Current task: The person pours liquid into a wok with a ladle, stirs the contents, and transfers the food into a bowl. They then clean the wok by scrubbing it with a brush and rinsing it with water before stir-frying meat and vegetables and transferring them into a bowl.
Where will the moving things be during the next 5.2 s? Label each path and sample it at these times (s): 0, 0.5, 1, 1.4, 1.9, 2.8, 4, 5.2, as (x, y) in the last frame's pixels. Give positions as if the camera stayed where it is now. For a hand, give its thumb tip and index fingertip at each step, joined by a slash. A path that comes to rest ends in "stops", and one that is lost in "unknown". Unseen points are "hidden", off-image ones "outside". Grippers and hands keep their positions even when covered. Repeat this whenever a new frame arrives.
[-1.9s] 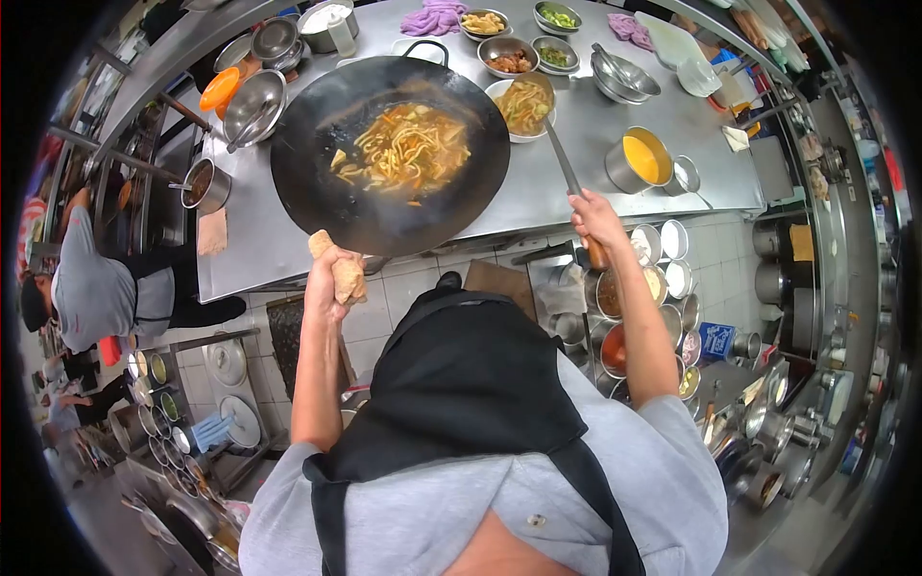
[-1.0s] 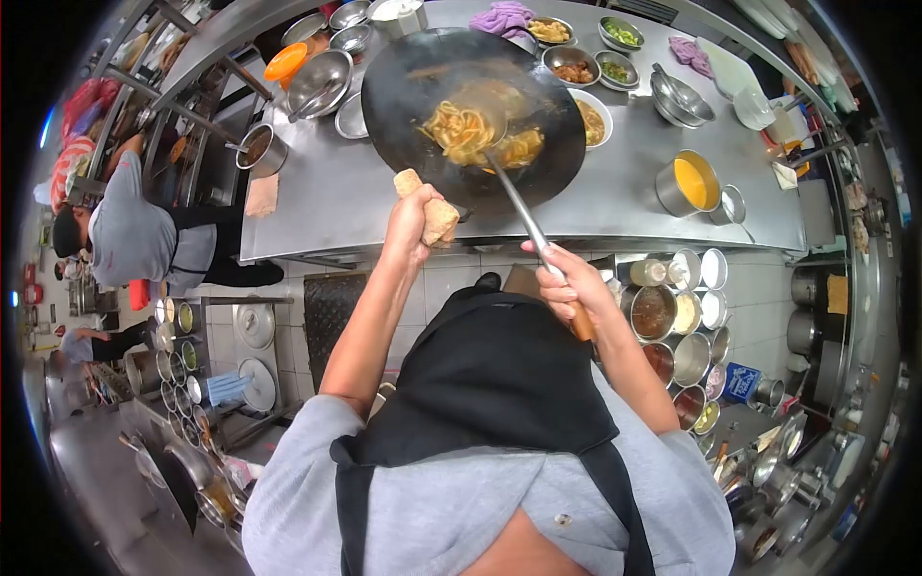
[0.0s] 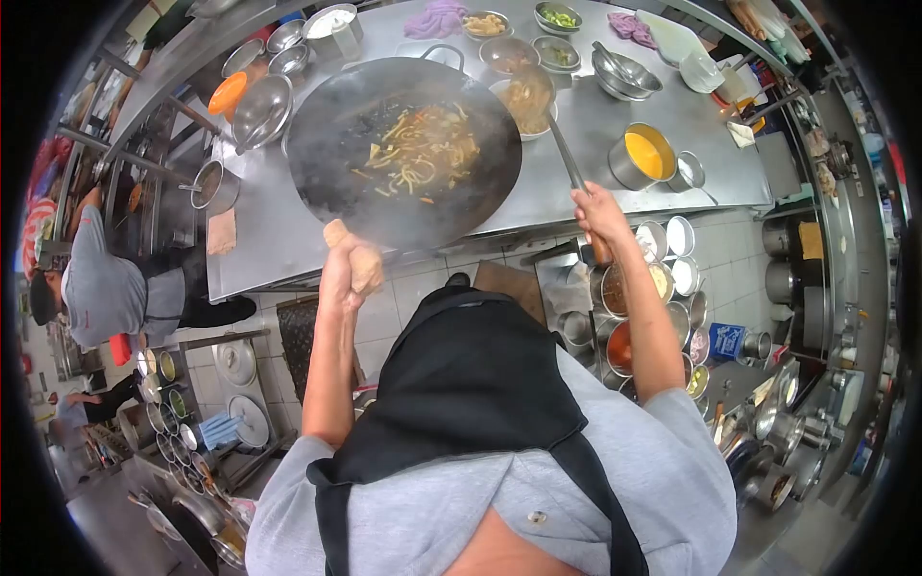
large black wok: (405, 153) (405, 139) (425, 144) (417, 154) (397, 163) (409, 134) (391, 159) (385, 170)
steel ladle with wooden handle: (562, 153) (530, 148) (440, 214) (481, 188) (564, 156) (435, 199) (560, 152) (550, 151)
folded orange cloth: (357, 259) (371, 246) (386, 239) (367, 258) (351, 272) (379, 227) (352, 263) (328, 283)
left hand: (359, 239)/(363, 239) (372, 226)/(378, 227) (389, 217)/(390, 219) (369, 238)/(372, 240) (354, 250)/(356, 252) (379, 206)/(380, 208) (352, 241)/(354, 245) (331, 260)/(334, 263)
right hand: (574, 191)/(571, 189) (555, 214)/(559, 200) (502, 255)/(474, 261) (561, 244)/(525, 249) (575, 200)/(572, 195) (503, 256)/(480, 257) (580, 214)/(580, 197) (563, 213)/(560, 199)

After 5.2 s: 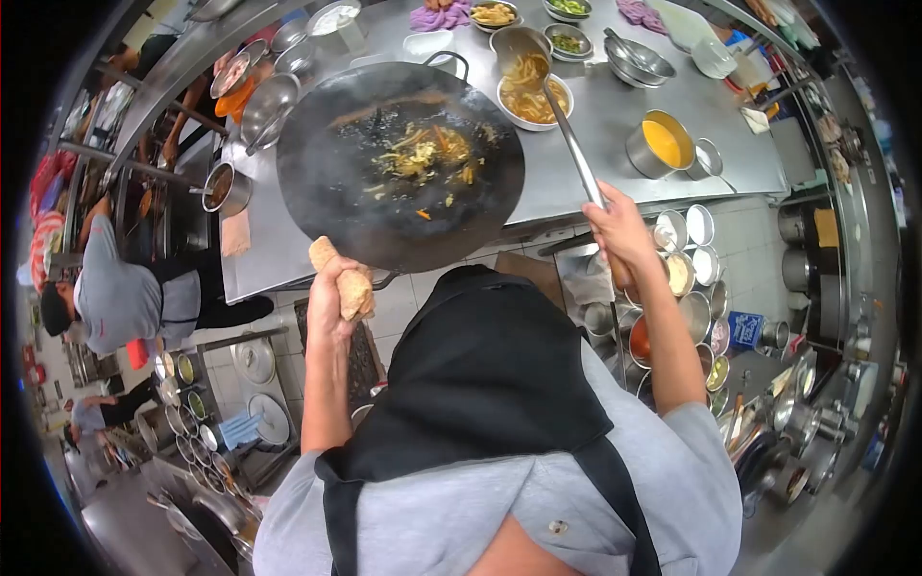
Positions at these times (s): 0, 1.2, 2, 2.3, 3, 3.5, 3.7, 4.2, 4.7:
large black wok: (401, 166) (619, 535) (553, 559) stops
steel ladle with wooden handle: (569, 141) outside outside outside (647, 570) (632, 526) (637, 522) (639, 532) (661, 550)
folded orange cloth: (347, 282) (611, 515) (565, 537) (562, 540) outside (637, 547) (628, 541) (627, 551) (647, 564)
left hand: (349, 259)/(352, 262) (626, 511)/(623, 506) (561, 544)/(557, 541) (558, 550)/(554, 544) outside (636, 556)/(631, 549) (623, 549)/(624, 539) (621, 559)/(628, 548) (642, 570)/(654, 562)
right hand: (584, 205)/(580, 191) outside outside outside outside/(640, 575) (564, 552)/(564, 552) (539, 569)/(541, 574) outside outside

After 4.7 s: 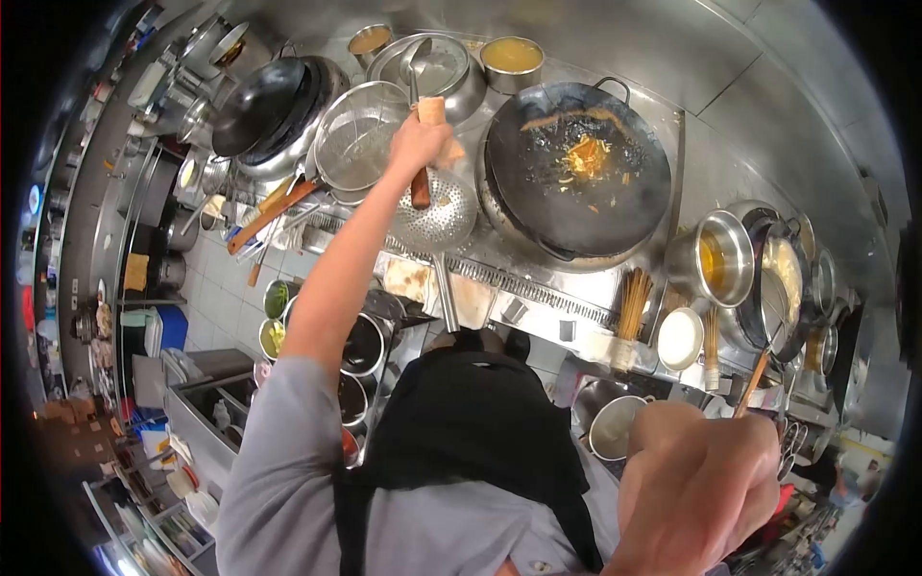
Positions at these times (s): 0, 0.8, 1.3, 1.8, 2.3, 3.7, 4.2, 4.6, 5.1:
large black wok: (578, 170) (578, 170) (578, 170) (578, 170) (578, 170) (576, 168) (575, 189) (588, 194) (640, 202)
steel ladle with wooden handle: (415, 104) (440, 103) (506, 246) (440, 261) (467, 279) stops
folded orange cloth: (436, 127) (418, 105) (518, 278) (481, 326) (506, 326) (555, 250) (528, 268) (538, 262) (640, 201)
bamboo wok brush: (630, 317) (630, 317) (630, 317) (630, 317) (630, 317) (611, 158) (638, 239) (641, 286) (649, 268)
left hand: (447, 126)/(426, 117) (415, 92)/(436, 96) (525, 277)/(523, 273) (495, 333)/(477, 312) (514, 325)/(508, 315) (552, 241)/(545, 240) (535, 262)/(516, 246) (552, 261)/(520, 238) (654, 225)/(612, 180)
right hand: (730, 562)/outside (570, 395)/(575, 388) (585, 382)/(585, 382) (573, 363)/(574, 363) (596, 343)/(608, 330) (619, 174)/(627, 170) (651, 251)/(648, 247) (647, 311)/(652, 289) (645, 282)/(649, 260)

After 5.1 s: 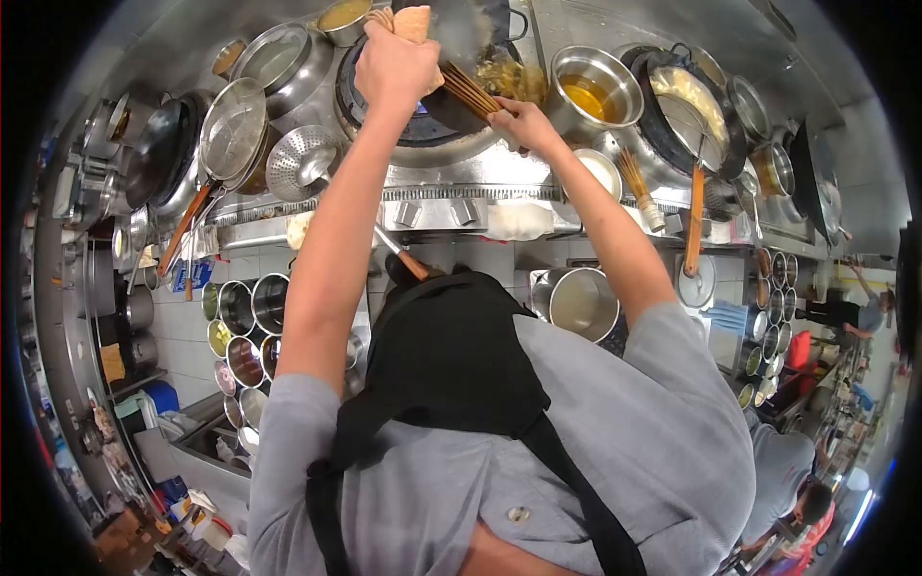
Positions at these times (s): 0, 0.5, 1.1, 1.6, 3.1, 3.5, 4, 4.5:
large black wok: (458, 58) (413, 71) (418, 71) stops
steel ladle with wooden handle: (372, 228) (372, 228) (359, 199) (304, 52) (299, 4) (281, 55) (270, 64) (323, 147)
folded orange cloth: (409, 36) (343, 130) (389, 146) (226, 251) (154, 225) (175, 214) (245, 97) (320, 155)
bamboo wok brush: (478, 98) (532, 153) (518, 166) stops
left hand: (431, 46)/(380, 36) (354, 120)/(326, 116) (381, 125)/(397, 138) (223, 244)/(239, 234) (135, 242)/(167, 202) (162, 218)/(196, 192) (232, 90)/(257, 80) (319, 144)/(337, 151)
right hand: (493, 119)/(495, 103) (530, 173)/(539, 166) (405, 260)/(414, 251) (306, 73)/(318, 71) (297, 9)/(289, 13) (283, 78)/(287, 75) (277, 87)/(278, 88) (436, 185)/(441, 178)

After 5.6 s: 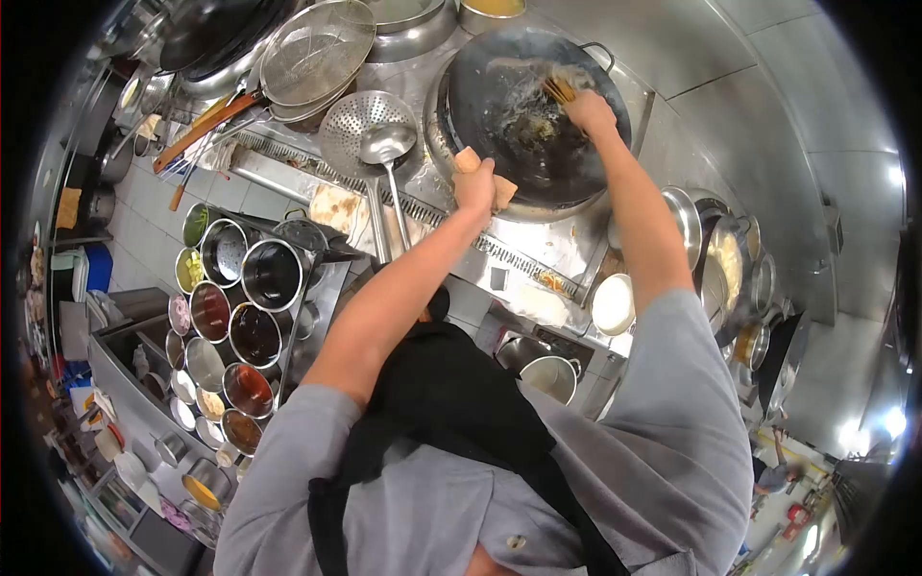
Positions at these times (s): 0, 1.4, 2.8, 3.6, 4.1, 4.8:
folded orange cloth: (486, 177) (490, 184) (421, 244) (481, 180) stops
bamboo wok brush: (566, 96) (564, 96) (522, 91) (516, 91) (575, 112) (515, 102)
left hand: (490, 155)/(477, 169) (501, 184)/(484, 182) (428, 227)/(437, 234) (487, 176)/(479, 175) (491, 173)/(474, 171) (485, 176)/(471, 177)
right hand: (565, 114)/(574, 115) (571, 117)/(572, 113) (522, 106)/(528, 105) (523, 123)/(532, 101) (566, 140)/(574, 122) (529, 129)/(530, 125)

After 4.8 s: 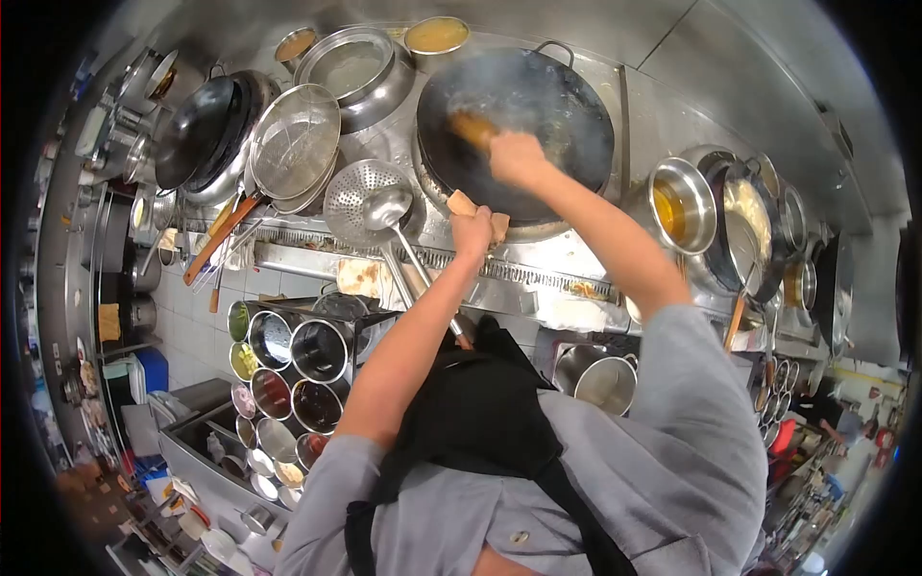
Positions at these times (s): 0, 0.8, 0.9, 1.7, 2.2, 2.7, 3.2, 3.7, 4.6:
large black wok: (514, 135) (512, 159) (512, 156) (543, 144) (513, 140) stops
steel ladle with wooden handle: (415, 262) (415, 262) (415, 262) (415, 262) (418, 264) (421, 111) (389, 87) (452, 178) (415, 254)
folded orange cloth: (478, 215) (450, 237) (452, 224) (482, 193) (473, 215) (345, 285) (281, 335) (430, 188) (448, 285)
bamboo wok brush: (481, 135) (595, 245) (622, 240) (622, 221) (595, 255) (595, 255) (595, 255) (595, 255) (601, 191)
left hand: (484, 210)/(473, 214) (462, 233)/(437, 221) (465, 227)/(435, 211) (503, 209)/(466, 190) (481, 211)/(478, 209) (348, 297)/(374, 274) (279, 341)/(314, 302) (421, 176)/(453, 187) (463, 293)/(439, 283)
right hand: (506, 155)/(506, 150) (600, 257)/(595, 226) (619, 258)/(622, 225) (594, 243)/(608, 224) (457, 333)/(467, 318) (418, 178)/(417, 178) (391, 103)/(383, 106) (448, 252)/(434, 271) (604, 255)/(603, 233)

